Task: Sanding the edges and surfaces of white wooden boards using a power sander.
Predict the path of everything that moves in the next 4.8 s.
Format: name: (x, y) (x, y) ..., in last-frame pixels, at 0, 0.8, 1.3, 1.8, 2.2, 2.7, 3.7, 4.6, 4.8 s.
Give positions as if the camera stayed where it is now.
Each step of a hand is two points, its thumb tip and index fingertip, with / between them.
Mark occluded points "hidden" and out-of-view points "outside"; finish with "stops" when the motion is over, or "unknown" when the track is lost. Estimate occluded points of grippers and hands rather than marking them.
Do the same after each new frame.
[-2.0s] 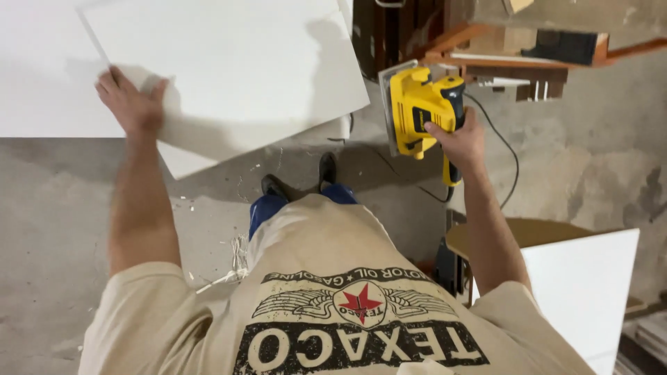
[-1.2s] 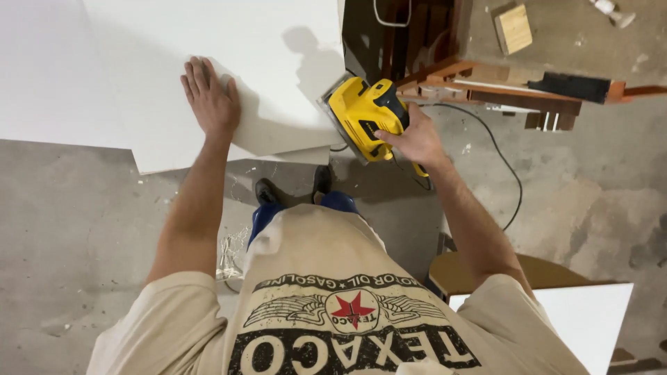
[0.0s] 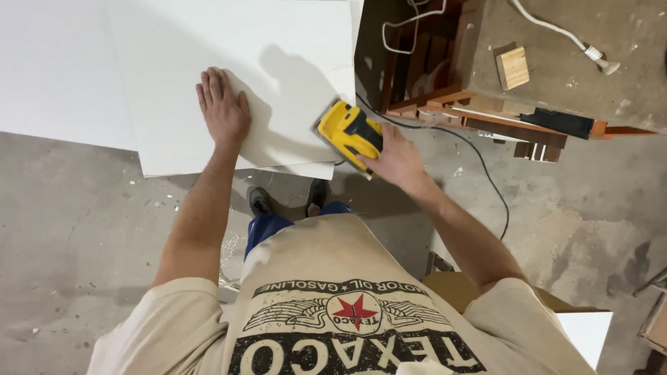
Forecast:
yellow and black power sander: (351, 135) (217, 114) (206, 156) (74, 135) (167, 186) (310, 139) outside (243, 4) (243, 4)
white rectangular wooden board: (238, 83) (241, 86) (241, 86) (241, 86) (241, 86) (241, 86) (241, 86) (274, 96) (318, 111)
left hand: (241, 93)/(218, 71) (220, 76)/(211, 63) (306, 75)/(300, 93) unknown
right hand: (358, 155)/(378, 126) (259, 114)/(261, 80) (288, 134)/(316, 135) (149, 114)/(185, 110) (218, 176)/(253, 167) (336, 134)/(357, 127) outside (373, 118)/(383, 118) (411, 144)/(417, 141)

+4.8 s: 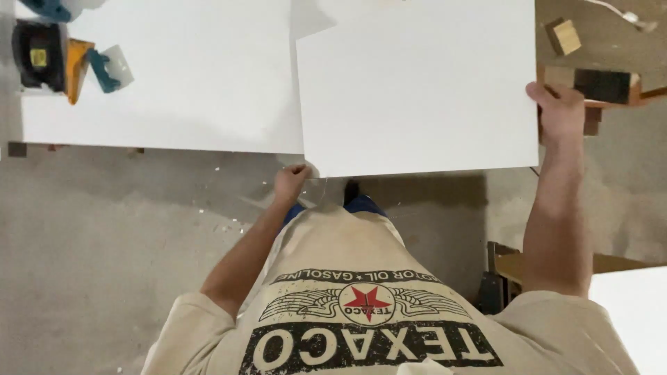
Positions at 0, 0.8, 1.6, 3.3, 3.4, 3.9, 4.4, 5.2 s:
yellow and black power sander: outside outside hidden outside outside (402, 70) (395, 110) (398, 120)
white rectangular wooden board: (419, 89) (239, 88) (305, 98) stops
left hand: (308, 169)/(305, 168) (108, 18)/(125, 24) (211, 96)/(210, 104) (306, 132)/(281, 105) (304, 134)/(278, 106) (297, 118)/(272, 100) (386, 126)/(373, 97) (386, 129)/(367, 104)
right hand: (526, 87)/(527, 86) (342, 141)/(345, 157) (395, 160)/(397, 159) outside outside (409, 83)/(418, 63) (396, 120)/(406, 104) (394, 125)/(412, 119)

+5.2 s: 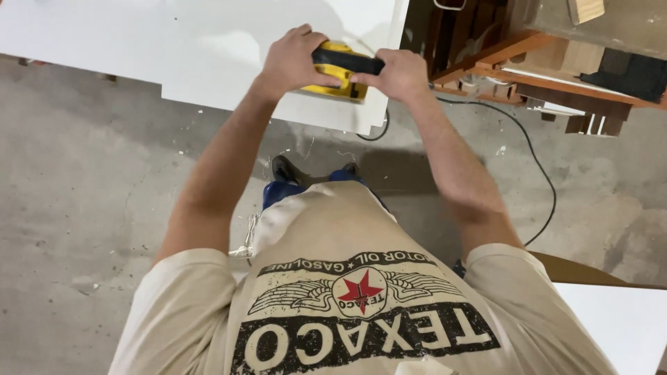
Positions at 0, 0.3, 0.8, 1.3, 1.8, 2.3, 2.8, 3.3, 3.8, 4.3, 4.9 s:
yellow and black power sander: (336, 70) (338, 83) (338, 84) (348, 85) (355, 81) (359, 69) (354, 45) (350, 44) (348, 51) (357, 32) (350, 50)
left hand: (341, 85)/(325, 51) (341, 97)/(327, 64) (342, 98)/(328, 63) (349, 99)/(337, 65) (358, 94)/(347, 60) (361, 80)/(351, 44) (359, 55)/(345, 14) (354, 63)/(341, 26) (355, 64)/(338, 28) (362, 42)/(344, 6) (356, 61)/(337, 23)
right hand: (352, 82)/(376, 77) (355, 95)/(373, 88) (353, 95)/(376, 91) (362, 96)/(384, 91) (376, 93)/(393, 86) (376, 76)/(393, 71) (372, 48)/(397, 44) (368, 57)/(388, 49) (366, 58)/(385, 52) (371, 32)/(396, 29) (367, 51)/(389, 47)

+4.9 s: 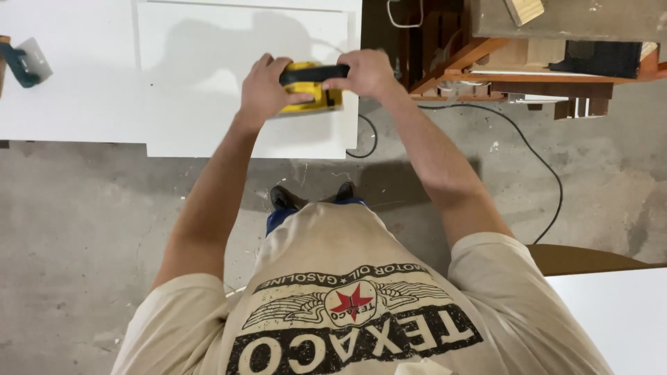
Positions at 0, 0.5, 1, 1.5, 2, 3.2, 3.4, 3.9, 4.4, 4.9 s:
yellow and black power sander: (306, 85) (308, 86) (313, 74) (302, 124) (307, 140) (256, 126) (234, 113) (239, 122) (231, 132) (221, 121)
left hand: (313, 95)/(290, 64) (314, 96)/(294, 67) (319, 86)/(298, 55) (304, 137)/(289, 103) (310, 153)/(294, 122) (231, 90)/(235, 108) (205, 78)/(213, 94) (210, 90)/(219, 107) (205, 102)/(210, 119) (192, 90)/(199, 108)
right hand: (322, 83)/(344, 76) (324, 85)/(348, 77) (327, 75)/(350, 66) (316, 129)/(339, 121) (321, 145)/(337, 133) (266, 130)/(287, 121) (248, 118)/(273, 113) (251, 126)/(281, 122) (244, 136)/(276, 134) (233, 127)/(261, 123)

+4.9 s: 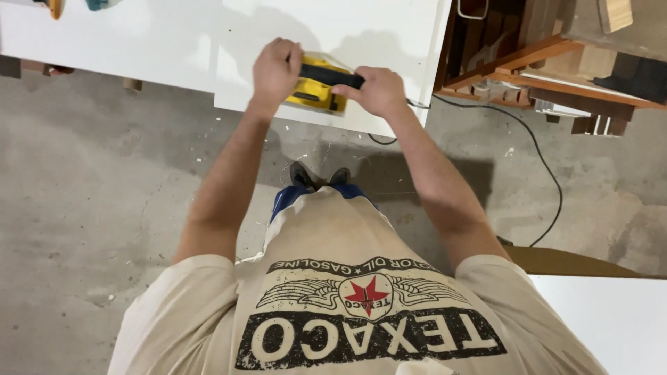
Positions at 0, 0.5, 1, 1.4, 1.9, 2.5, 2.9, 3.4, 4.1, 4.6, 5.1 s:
yellow and black power sander: (316, 82) (290, 82) (284, 86) (287, 86) (301, 65) (328, 76) (325, 87) (254, 75) (253, 80) (290, 5) (296, 37)
left hand: (296, 45)/(294, 65) (267, 41)/(270, 54) (265, 45)/(264, 63) (271, 53)/(269, 62) (284, 19)/(281, 38) (314, 43)/(309, 53) (310, 62)/(306, 68) (225, 40)/(227, 64) (228, 50)/(228, 65) outside outside/(280, 12)
right hand: (331, 90)/(352, 91) (305, 86)/(331, 86) (300, 93)/(331, 96) (301, 94)/(329, 98) (321, 70)/(341, 75) (347, 89)/(367, 86) (342, 100)/(363, 98) (267, 83)/(295, 81) (269, 88)/(293, 84) (309, 10)/(337, 17) (316, 39)/(343, 45)

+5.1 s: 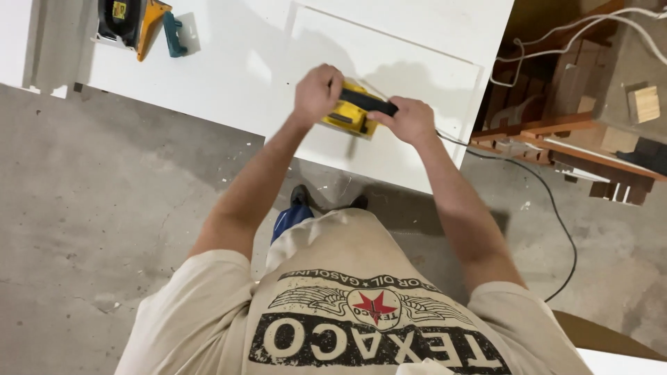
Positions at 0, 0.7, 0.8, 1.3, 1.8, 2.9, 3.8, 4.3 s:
yellow and black power sander: (351, 108) (349, 87) (357, 94) (331, 98) (324, 95) (316, 81) (328, 79) (336, 27)
left hand: (341, 72)/(339, 86) (336, 47)/(333, 58) (348, 54)/(344, 61) (317, 60)/(316, 68) (317, 51)/(314, 60) (303, 41)/(303, 53) (316, 38)/(316, 48) outside
right hand: (369, 113)/(391, 118) (364, 94)/(388, 97) (375, 100)/(397, 102) (346, 103)/(370, 106) (337, 98)/(361, 103) (330, 89)/(353, 92) (337, 84)/(362, 86) (344, 25)/(377, 41)

